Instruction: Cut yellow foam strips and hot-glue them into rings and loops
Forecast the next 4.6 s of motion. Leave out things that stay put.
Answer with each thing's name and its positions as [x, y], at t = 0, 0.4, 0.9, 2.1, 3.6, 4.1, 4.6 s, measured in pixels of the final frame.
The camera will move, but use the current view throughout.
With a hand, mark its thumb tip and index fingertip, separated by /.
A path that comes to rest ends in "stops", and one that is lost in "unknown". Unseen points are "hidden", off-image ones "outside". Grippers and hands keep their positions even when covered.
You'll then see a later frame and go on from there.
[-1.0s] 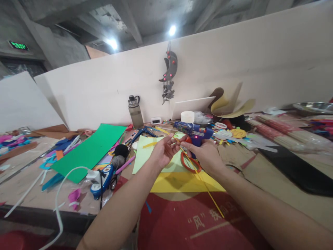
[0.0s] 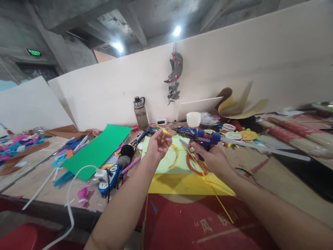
blue hot glue gun: [203, 137] [200, 139] [198, 139] [199, 139] [210, 132] [207, 138] [203, 137]
long yellow foam strip: [165, 131] [164, 131] [165, 130] [163, 129] [163, 137] [158, 131] [147, 138]
left hand: [162, 129]/[166, 129] [161, 128]/[166, 126] [163, 128]/[167, 126] [162, 127]/[165, 126] [178, 135]/[175, 137] [145, 123]/[147, 121] [142, 121]/[142, 115]
right hand: [190, 142]/[191, 147] [188, 144]/[188, 145] [188, 146]/[190, 148] [188, 145]/[190, 147] [195, 138]/[201, 147] [191, 141]/[197, 144] [190, 141]/[195, 142]

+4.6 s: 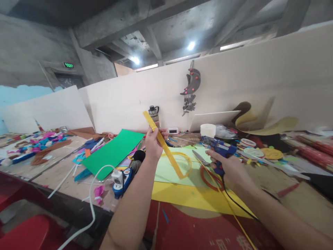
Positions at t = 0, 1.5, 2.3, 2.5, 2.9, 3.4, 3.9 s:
blue hot glue gun: [220, 149] [233, 141] [239, 140] [240, 140] [239, 139] [235, 141] [243, 145]
long yellow foam strip: [163, 144] [208, 149] [208, 146] [208, 147] [205, 146] [204, 147] [184, 132]
left hand: [160, 127]/[160, 122] [204, 149]/[205, 149] [204, 152]/[211, 142] [204, 152]/[210, 142] [199, 150]/[205, 147] [203, 151]/[205, 148] [185, 135]/[185, 134]
right hand: [206, 151]/[212, 153] [215, 146]/[214, 148] [217, 145]/[214, 145] [217, 146]/[214, 146] [218, 145]/[214, 147] [212, 147]/[213, 152] [217, 150]/[213, 157]

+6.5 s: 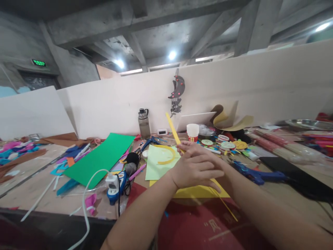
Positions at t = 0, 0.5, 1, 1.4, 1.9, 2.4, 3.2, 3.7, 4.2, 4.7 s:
long yellow foam strip: [178, 141] [173, 148] [167, 145] [168, 144] [174, 148] [175, 150] [173, 142] [175, 148] [175, 143] [170, 138]
left hand: [223, 191]/[224, 178] [169, 134]/[172, 135] [160, 134]/[163, 134] [157, 131]/[165, 133] [169, 136]/[167, 136] [173, 138]/[171, 137] [164, 133]/[168, 132] [167, 136]/[167, 135] [163, 135]/[161, 135] [165, 134]/[162, 134]
right hand: [184, 149]/[184, 152] [174, 155]/[174, 159] [178, 153]/[177, 159] [178, 152]/[178, 155] [179, 154]/[183, 159] [177, 153]/[180, 159] [176, 154]/[177, 154] [178, 150]/[176, 155] [182, 145]/[182, 154] [184, 142]/[180, 147]

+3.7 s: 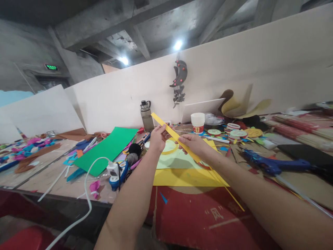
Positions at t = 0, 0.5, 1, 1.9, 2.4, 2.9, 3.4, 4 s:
long yellow foam strip: [175, 136] [175, 131] [169, 125] [172, 134] [169, 137] [180, 142] [180, 141] [180, 133]
right hand: [178, 138]/[177, 143] [182, 132]/[183, 142] [184, 129]/[181, 135] [196, 150]/[173, 130] [180, 133]/[177, 140] [192, 123]/[188, 131] [186, 130]/[192, 135] [184, 132]/[189, 138]

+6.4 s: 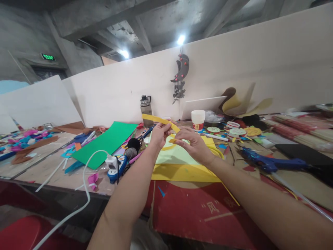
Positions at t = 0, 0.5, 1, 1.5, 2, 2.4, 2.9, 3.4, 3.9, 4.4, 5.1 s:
long yellow foam strip: [169, 124] [171, 126] [168, 126] [166, 126] [166, 125] [174, 133] [174, 136] [177, 137] [185, 139] [180, 133] [178, 128]
left hand: [171, 123]/[170, 121] [162, 119]/[167, 119] [158, 116]/[169, 114] [155, 117]/[167, 112] [160, 117]/[163, 117] [178, 127]/[176, 122] [175, 126]/[177, 127] [183, 132]/[183, 135] [189, 141]/[190, 145] [166, 120]/[183, 128] [165, 120]/[170, 122]
right hand: [175, 141]/[174, 144] [202, 120]/[188, 134] [172, 144]/[173, 141] [174, 143]/[174, 141] [175, 136]/[176, 142] [177, 140]/[173, 143] [176, 137]/[176, 147] [182, 128]/[181, 128] [186, 125]/[183, 125] [203, 116]/[194, 116] [204, 115]/[198, 120]

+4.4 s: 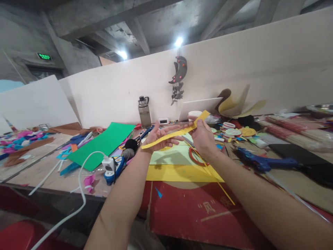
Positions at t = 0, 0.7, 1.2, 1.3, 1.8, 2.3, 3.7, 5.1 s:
long yellow foam strip: [177, 133] [175, 129] [156, 132] [157, 135] [157, 133] [162, 137] [171, 135] [172, 126]
curved yellow foam strip: [166, 148] [166, 148] [166, 148] [172, 139] [173, 132] [177, 124] [175, 142] [176, 137]
left hand: [163, 121]/[180, 129] [162, 121]/[167, 123] [154, 122]/[157, 122] [154, 121]/[157, 122] [157, 125]/[159, 124] [163, 131]/[164, 130] [168, 125]/[172, 125] [178, 134]/[176, 128]
right hand: [199, 117]/[191, 117] [200, 116]/[195, 120] [174, 139]/[171, 136] [170, 148]/[168, 143] [178, 142]/[179, 144] [177, 140]/[181, 140] [175, 148]/[176, 146] [176, 142]/[178, 143]

